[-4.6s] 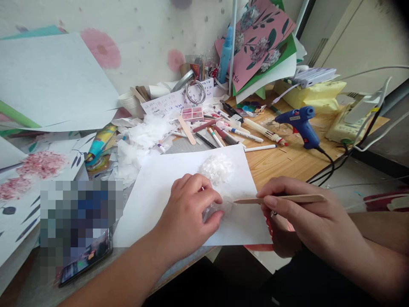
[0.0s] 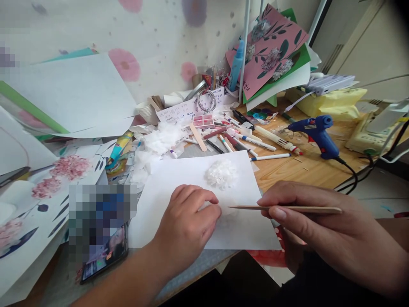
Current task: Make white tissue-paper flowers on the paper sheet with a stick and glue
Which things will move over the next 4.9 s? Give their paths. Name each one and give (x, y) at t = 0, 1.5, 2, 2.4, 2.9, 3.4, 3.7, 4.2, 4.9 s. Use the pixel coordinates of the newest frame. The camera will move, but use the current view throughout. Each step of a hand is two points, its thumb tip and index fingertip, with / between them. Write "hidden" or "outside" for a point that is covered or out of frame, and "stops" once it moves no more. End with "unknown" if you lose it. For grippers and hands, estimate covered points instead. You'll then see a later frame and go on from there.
pointed wooden craft stick: (286, 209) (261, 210) (245, 210) (238, 206) (261, 185) (262, 204) (264, 215) (279, 206) (275, 240)
small white tissue piece: hidden hidden hidden hidden (195, 201) (202, 206) (205, 207) (208, 211) (225, 240)
left hand: (212, 210)/(218, 219) (206, 200)/(211, 202) (194, 186)/(192, 187) (195, 193)/(194, 192) (197, 195)/(196, 196) (199, 199)/(204, 202) (200, 201)/(207, 203) (202, 204)/(212, 206) (215, 234)/(228, 245)
right hand: (268, 208)/(261, 213) (246, 211)/(243, 219) (230, 208)/(235, 222) (222, 204)/(227, 215) (239, 187)/(249, 206) (249, 206)/(243, 212) (252, 217)/(245, 220) (262, 207)/(260, 212) (264, 244)/(254, 246)

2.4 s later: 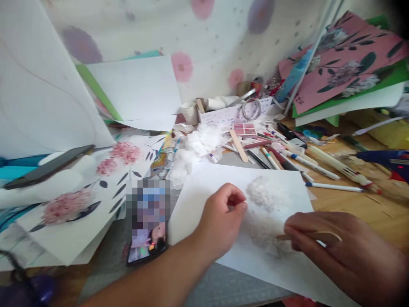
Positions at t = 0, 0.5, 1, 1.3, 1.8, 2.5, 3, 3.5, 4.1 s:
pointed wooden craft stick: (309, 237) (350, 222) (347, 245) (350, 260) (371, 255) (369, 299) (367, 279) (400, 297) (357, 282)
small white tissue piece: hidden (244, 214) (254, 222) (258, 225) (264, 231) (287, 271) (296, 251) (288, 241) (269, 235)
left hand: (242, 204)/(243, 203) (245, 207)/(246, 209) (250, 213)/(256, 217) (251, 215)/(259, 219) (255, 220)/(268, 226) (274, 260)/(294, 280) (287, 255)/(302, 271) (281, 237)/(289, 234) (266, 241)/(274, 221)
right hand: (286, 228)/(288, 242) (317, 217)/(321, 240) (328, 243)/(312, 245) (332, 258)/(317, 256) (344, 248)/(333, 252) (354, 299)/(335, 295) (351, 283)/(333, 277) (380, 291)/(367, 293) (338, 281)/(322, 265)

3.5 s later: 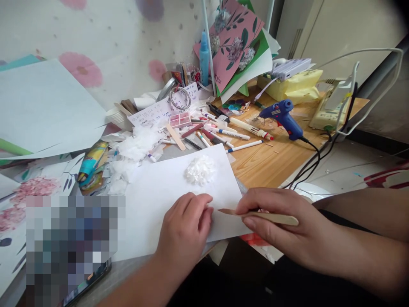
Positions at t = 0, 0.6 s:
pointed wooden craft stick: (258, 216) (246, 217)
small white tissue piece: (210, 209) (201, 211)
left hand: (205, 208)/(211, 203) (201, 217)/(202, 197)
right hand: (248, 218)/(241, 224) (237, 223)/(226, 217)

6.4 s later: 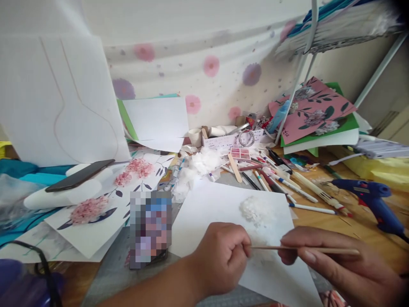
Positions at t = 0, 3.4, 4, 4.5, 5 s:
pointed wooden craft stick: hidden hidden (332, 261) (319, 255) (311, 255)
small white tissue piece: hidden (198, 185) (246, 236) (249, 242) (262, 264)
left hand: (238, 250)/(247, 262) (200, 184)/(199, 184) (238, 230)/(242, 235) (243, 237)/(245, 235) (253, 255)/(257, 262)

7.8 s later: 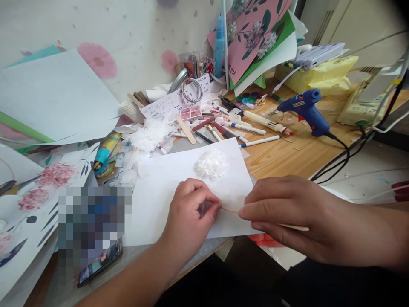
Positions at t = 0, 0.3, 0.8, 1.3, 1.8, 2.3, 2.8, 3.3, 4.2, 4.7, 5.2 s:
pointed wooden craft stick: (263, 219) (259, 223) (239, 221) (242, 226) (274, 231) (275, 182) (273, 169) (287, 166) (272, 219) (277, 174) (281, 138)
white paper sheet with tissue flowers: (193, 192) (193, 192) (193, 192) (193, 192) (193, 192) (193, 192) (193, 192) (193, 192) (188, 192) (220, 190) (222, 186)
left hand: (214, 203)/(219, 206) (213, 205)/(215, 201) (205, 206)/(213, 199) (196, 201)/(205, 195) (195, 205)/(206, 199) (205, 241)/(222, 231) (226, 264)/(230, 213) (203, 220)/(206, 193) (191, 212)/(202, 196) (186, 200)/(183, 178) (175, 191)/(166, 173)
right hand: (260, 226)/(242, 227) (256, 227)/(238, 229) (253, 241)/(235, 231) (251, 248)/(237, 235) (279, 238)/(250, 236) (270, 187)/(253, 186) (267, 173)/(251, 172) (282, 172)/(268, 171) (263, 213)/(269, 221) unknown

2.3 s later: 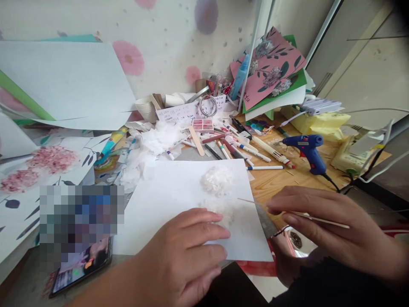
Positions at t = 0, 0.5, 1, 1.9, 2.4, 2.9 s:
pointed wooden craft stick: (293, 213) (291, 200) (302, 200) (275, 246) (283, 202) (288, 170)
white paper sheet with tissue flowers: (194, 209) (194, 209) (194, 209) (191, 203) (221, 206) (222, 202)
left hand: (211, 260)/(229, 252) (227, 289)/(235, 234) (207, 236)/(213, 208) (195, 225)/(207, 210) (189, 212)/(188, 187) (179, 200)/(171, 179)
right hand: (285, 216)/(271, 213) (283, 203)/(270, 200) (296, 205)/(283, 201) (267, 239)/(273, 248) unknown

